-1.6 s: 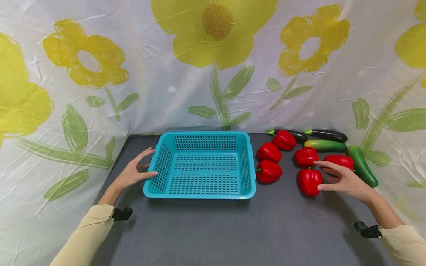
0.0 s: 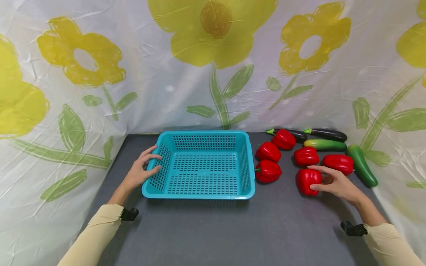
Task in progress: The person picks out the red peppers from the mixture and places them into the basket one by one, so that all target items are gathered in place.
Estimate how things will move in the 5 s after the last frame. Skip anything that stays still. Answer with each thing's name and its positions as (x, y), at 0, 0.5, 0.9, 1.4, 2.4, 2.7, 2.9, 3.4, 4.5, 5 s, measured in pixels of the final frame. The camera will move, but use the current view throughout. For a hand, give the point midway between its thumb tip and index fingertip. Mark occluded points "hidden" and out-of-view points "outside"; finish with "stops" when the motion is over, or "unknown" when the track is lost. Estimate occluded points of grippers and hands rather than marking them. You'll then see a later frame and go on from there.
red bell pepper: (309, 182) (308, 178) (308, 172) (301, 165) (271, 148) (259, 142) (252, 140) (236, 138) (199, 146) (191, 153)
right hand: (302, 176) (304, 171) (304, 167) (298, 159) (269, 143) (257, 136) (251, 134) (234, 132) (196, 141) (187, 148)

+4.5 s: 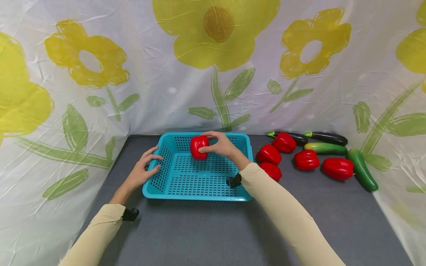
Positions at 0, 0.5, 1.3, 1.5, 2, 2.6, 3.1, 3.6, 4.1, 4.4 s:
red bell pepper: (200, 147) (192, 154) (190, 158) stops
right hand: (196, 142) (188, 149) (186, 152) (186, 153) (191, 150) (190, 151) (184, 153) (185, 154) (187, 152) (193, 148)

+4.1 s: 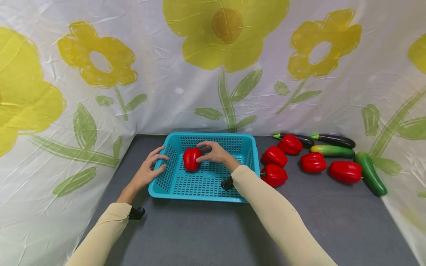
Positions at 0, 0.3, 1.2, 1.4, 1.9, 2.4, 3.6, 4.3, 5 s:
right hand: (193, 152) (199, 148) (254, 150) (269, 154) (283, 163) (285, 164) (270, 173) (269, 174) (268, 176)

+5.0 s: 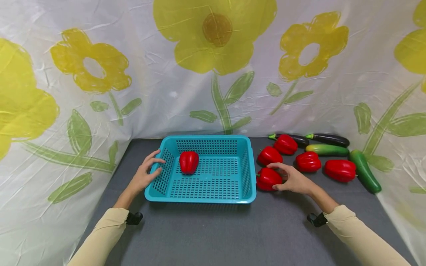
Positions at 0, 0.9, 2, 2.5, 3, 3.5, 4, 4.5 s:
red bell pepper: (270, 179) (270, 170) (258, 143) (242, 138) (227, 138) (215, 139) (208, 145) (204, 151)
right hand: (264, 176) (268, 168) (257, 139) (242, 134) (227, 132) (215, 134) (207, 139) (203, 146)

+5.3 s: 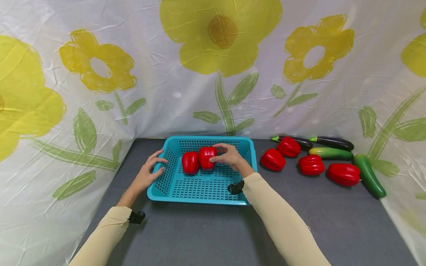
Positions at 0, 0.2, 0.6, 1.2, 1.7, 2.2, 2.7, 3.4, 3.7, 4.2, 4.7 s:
right hand: (207, 153) (207, 155) (207, 156) (208, 154) (212, 150) (217, 145) (225, 142) (245, 136) (253, 137) (269, 141) (276, 147)

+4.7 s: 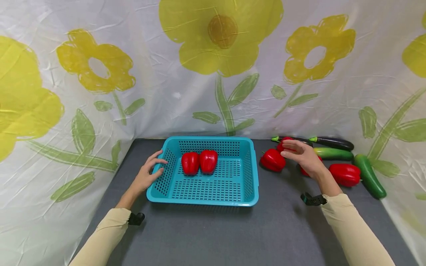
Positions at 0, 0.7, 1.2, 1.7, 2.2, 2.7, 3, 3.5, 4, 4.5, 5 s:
red bell pepper: (273, 160) (273, 160) (273, 160) (272, 160) (273, 160) (275, 161) (274, 161) (275, 159) (273, 155) (269, 147) (261, 142)
right hand: (276, 147) (270, 152) (266, 153) (265, 155) (267, 153) (271, 154) (272, 155) (274, 153) (272, 148) (268, 140) (260, 135)

